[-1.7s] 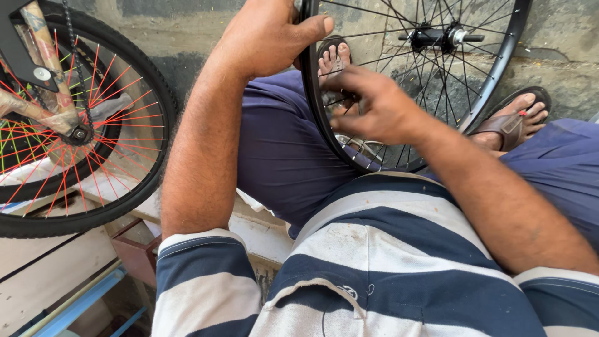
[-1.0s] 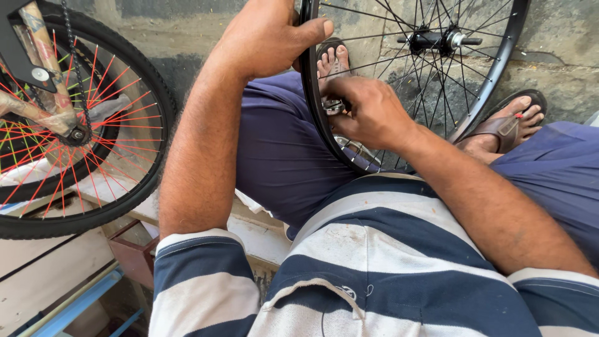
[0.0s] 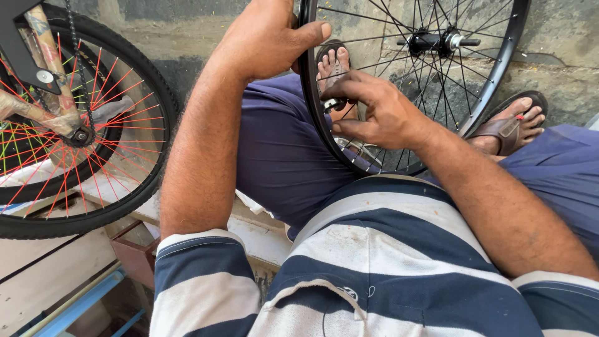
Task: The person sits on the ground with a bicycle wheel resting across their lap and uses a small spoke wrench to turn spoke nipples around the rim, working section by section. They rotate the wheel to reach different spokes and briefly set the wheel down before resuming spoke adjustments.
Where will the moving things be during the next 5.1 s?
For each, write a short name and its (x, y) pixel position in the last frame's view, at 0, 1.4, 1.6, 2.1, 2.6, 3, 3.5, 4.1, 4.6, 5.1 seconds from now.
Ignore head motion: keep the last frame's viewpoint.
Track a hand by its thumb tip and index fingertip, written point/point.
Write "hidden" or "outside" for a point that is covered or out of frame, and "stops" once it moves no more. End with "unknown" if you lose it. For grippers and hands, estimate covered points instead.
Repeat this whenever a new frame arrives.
left hand: (324, 29)/(307, 17) (328, 28)/(314, 28) (329, 23)/(312, 20) (327, 23)/(311, 22) (328, 20)/(314, 22) (331, 17)/(318, 24) unknown
right hand: (335, 128)/(327, 98) (338, 129)/(330, 100) (333, 130)/(337, 107) (337, 128)/(334, 99) (341, 130)/(341, 116) (343, 130)/(329, 101) (344, 130)/(340, 114) (339, 105)/(335, 97) (336, 118)/(336, 95) (338, 125)/(332, 106)

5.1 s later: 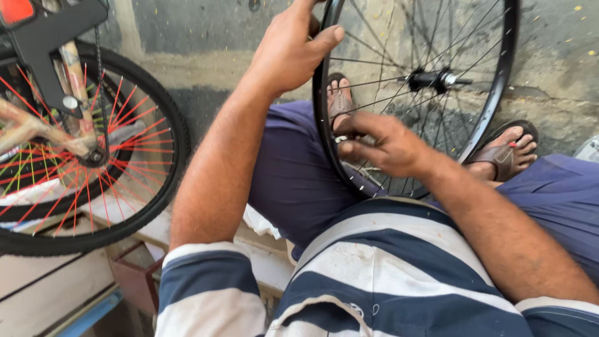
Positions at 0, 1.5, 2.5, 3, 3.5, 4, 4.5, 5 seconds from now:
small round silver spoke wrench: (341, 139) (341, 125) (342, 129) (340, 126) (348, 162) (337, 136) (342, 136) (353, 132)
left hand: (339, 32)/(323, 2) (337, 40)/(315, 55) (336, 43)/(318, 54) (333, 46)/(319, 51) (329, 42)/(311, 32) (329, 44)/(310, 39) (329, 42)/(312, 14) (330, 61)/(313, 19)
right hand: (343, 152)/(338, 135) (340, 139)/(337, 120) (342, 143)/(340, 116) (343, 146)/(338, 121) (357, 174)/(352, 162) (342, 135)/(337, 125) (339, 149)/(333, 122) (359, 145)/(356, 130)

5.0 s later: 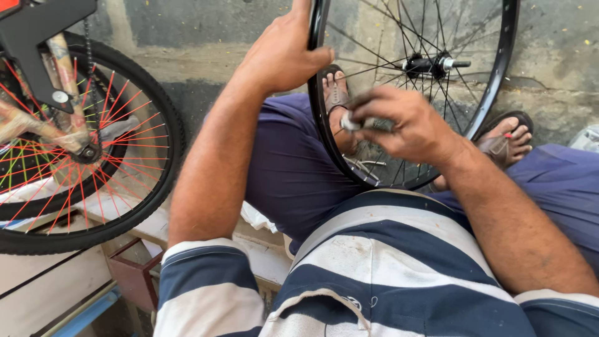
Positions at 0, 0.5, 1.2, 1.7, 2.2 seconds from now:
small round silver spoke wrench: (350, 122) (339, 115) (339, 119) (340, 121) (343, 125)
left hand: (326, 50)/(308, 6) (332, 60)/(318, 8) (331, 62)/(316, 16) (334, 62)/(319, 19) (333, 63)/(313, 36)
right hand: (356, 135)/(353, 120) (344, 118)/(339, 110) (343, 137)/(339, 117) (340, 134)/(343, 116) (342, 138)/(338, 111)

